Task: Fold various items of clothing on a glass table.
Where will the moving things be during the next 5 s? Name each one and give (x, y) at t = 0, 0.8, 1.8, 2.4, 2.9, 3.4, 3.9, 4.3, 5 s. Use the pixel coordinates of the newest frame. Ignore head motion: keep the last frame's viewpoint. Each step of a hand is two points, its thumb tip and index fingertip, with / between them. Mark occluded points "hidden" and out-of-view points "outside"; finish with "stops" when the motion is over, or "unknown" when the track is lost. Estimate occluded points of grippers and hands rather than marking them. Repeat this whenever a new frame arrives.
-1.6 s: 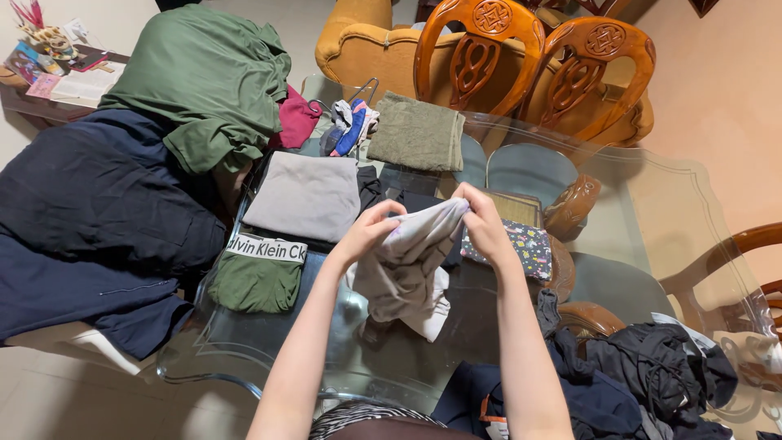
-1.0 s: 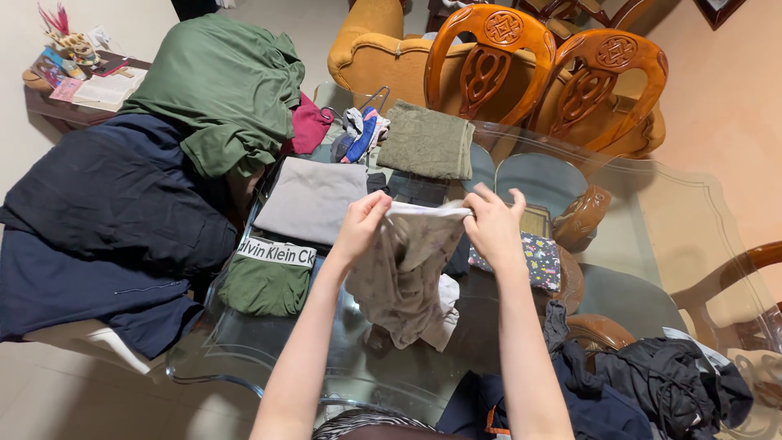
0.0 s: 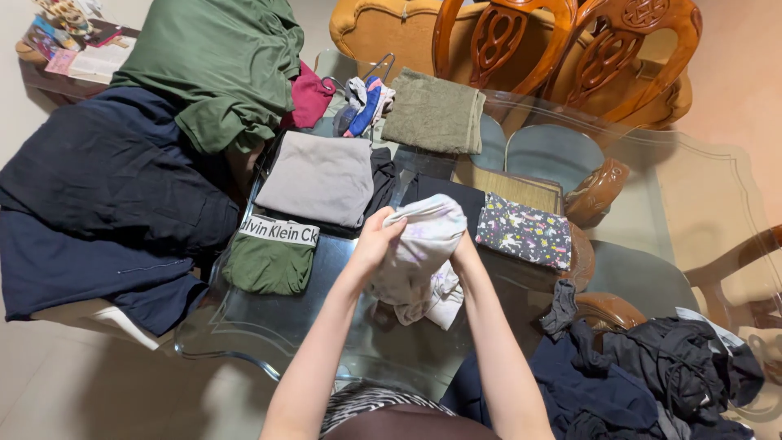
white cat-print T-shirt: (418, 257) (447, 258) (461, 237) (430, 226) (407, 234) (260, 273) outside outside outside
left hand: (404, 221)/(399, 233) (488, 236)/(499, 193) (490, 137)/(487, 133) (345, 88)/(339, 92) (362, 138)/(354, 127) outside outside outside outside
right hand: (435, 219)/(429, 213) (468, 242)/(461, 222) (488, 230)/(489, 222) (556, 205)/(566, 190) (495, 233)/(496, 222) (374, 214)/(362, 200) outside/(5, 271) outside outside

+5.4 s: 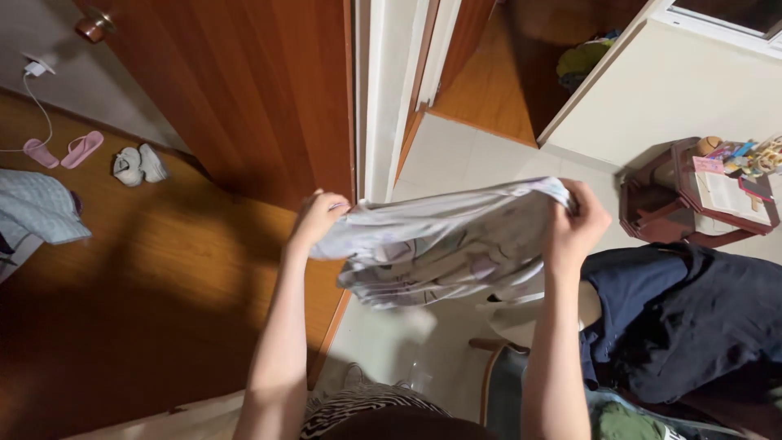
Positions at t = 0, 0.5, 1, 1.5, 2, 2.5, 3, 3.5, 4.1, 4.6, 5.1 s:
white cat-print T-shirt: (440, 244) (401, 250) (411, 243) (422, 270) (447, 248) (444, 227) (392, 247) (403, 257) (442, 229) (554, 265) outside
left hand: (345, 205)/(346, 203) (311, 187)/(312, 187) (290, 157)/(290, 158) (461, 165)/(451, 146) (437, 191)/(439, 192) (448, 177)/(452, 172) (463, 185)/(451, 183) (456, 198)/(439, 192) (442, 187)/(422, 171) (484, 195)/(491, 183) outside
right hand: (555, 195)/(549, 187) (512, 229)/(507, 233) (541, 209)/(539, 199) (465, 177)/(447, 183) (457, 178)/(476, 179) (485, 183)/(488, 183) (429, 236)/(442, 202) (436, 233)/(445, 213) (565, 217)/(556, 219) outside/(781, 319) unknown

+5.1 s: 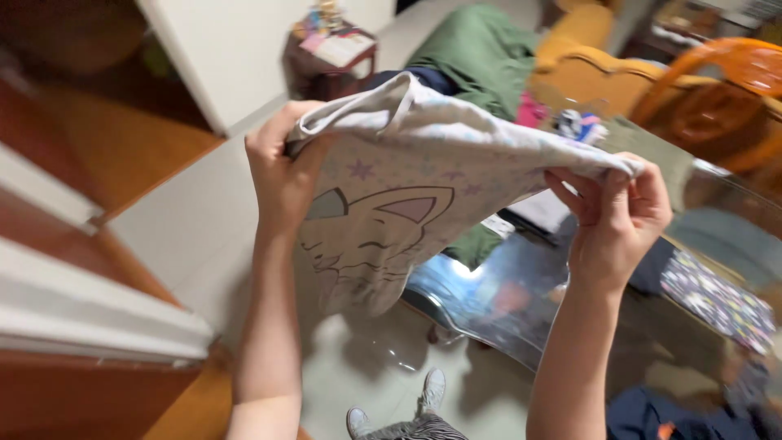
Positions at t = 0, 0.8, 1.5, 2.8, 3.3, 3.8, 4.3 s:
white cat-print T-shirt: (397, 189) (670, 217) (637, 245) (573, 273) (580, 266) (582, 272) (650, 229)
left hand: (336, 125)/(329, 111) (727, 55)/(724, 44) (538, 242)/(553, 233) (486, 339)/(501, 335) (515, 294)/(508, 281) (499, 322)/(516, 303) (590, 217)/(604, 210)
right hand: (625, 167)/(608, 171) outside (756, 349)/(754, 339) (536, 369)/(536, 353) (556, 336)/(573, 324) (567, 366)/(571, 337) (703, 278)/(700, 259)

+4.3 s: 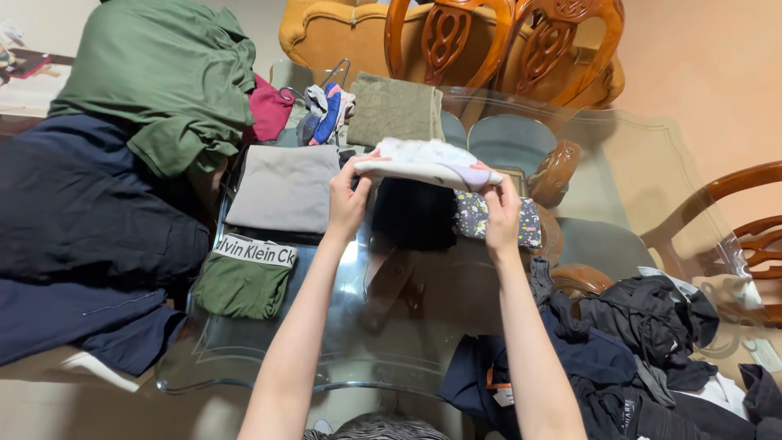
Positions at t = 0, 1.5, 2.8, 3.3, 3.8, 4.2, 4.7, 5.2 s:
white cat-print T-shirt: (425, 165) (388, 320) (488, 207) (502, 210) (513, 204) stops
black and grey drawstring shorts: (654, 315) (654, 315) (654, 315) (654, 315) (654, 315) (654, 315) (699, 317) (700, 321)
left hand: (371, 174)/(380, 161) (367, 304)/(346, 293) (454, 206)/(449, 192) (491, 224)/(493, 202) (480, 250)/(489, 225) (573, 330)/(590, 307) (674, 313)/(649, 279) (684, 278)/(691, 281)
right hand: (485, 189)/(478, 170) (411, 325)/(444, 320) (515, 225)/(528, 214) (497, 224)/(508, 206) (513, 258)/(523, 240) (607, 328)/(614, 312) (709, 367)/(722, 352) (703, 333)/(715, 329)

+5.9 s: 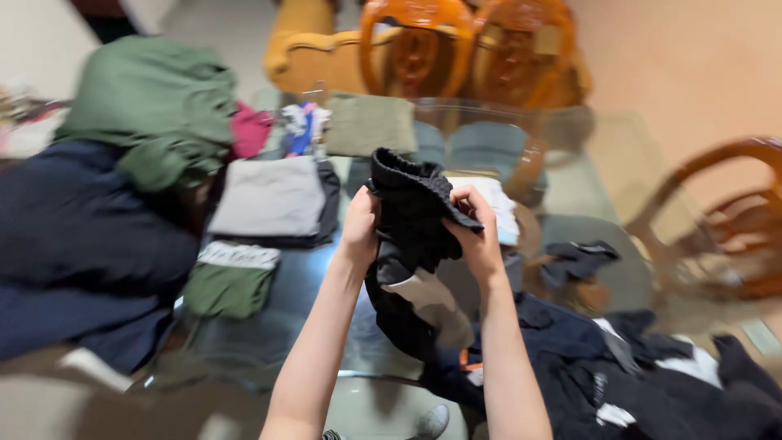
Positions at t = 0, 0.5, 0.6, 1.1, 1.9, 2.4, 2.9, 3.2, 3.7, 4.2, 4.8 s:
black and grey drawstring shorts: (418, 251) (228, 263) (125, 234) outside outside outside outside outside outside outside outside
left hand: (382, 195)/(394, 173) (208, 256)/(210, 242) (59, 222)/(60, 206) outside outside outside outside outside outside outside outside
right hand: (443, 218)/(450, 204) (197, 283)/(178, 251) (72, 233)/(50, 208) outside outside outside outside outside outside outside outside

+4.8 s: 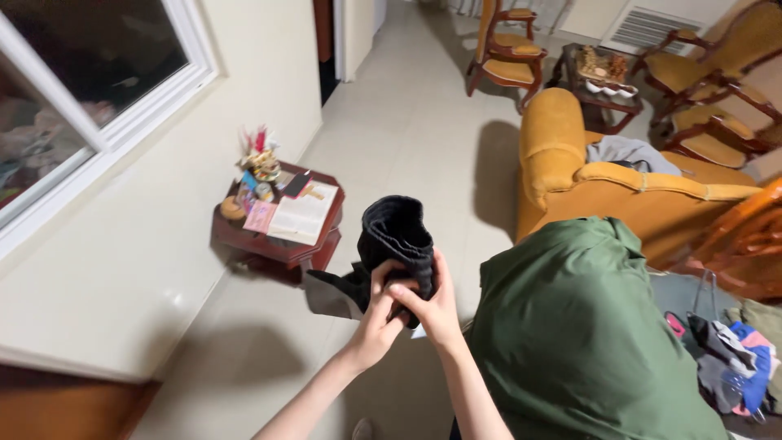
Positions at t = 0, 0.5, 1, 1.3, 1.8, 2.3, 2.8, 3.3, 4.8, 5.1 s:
black and grey drawstring shorts: (391, 257) (452, 254) (511, 271) (505, 284) (521, 278) (517, 257) (517, 257) hidden hidden hidden
left hand: (410, 312)/(415, 281) (434, 192)/(439, 181) (602, 208)/(625, 178) (581, 243)/(580, 246) (592, 259)/(591, 260) (573, 374)/(608, 367) outside outside outside outside
right hand: (395, 287)/(413, 248) (533, 246)/(555, 224) (664, 231)/(717, 228) (585, 233)/(591, 241) (602, 258)/(604, 262) (572, 367)/(605, 363) outside outside outside outside

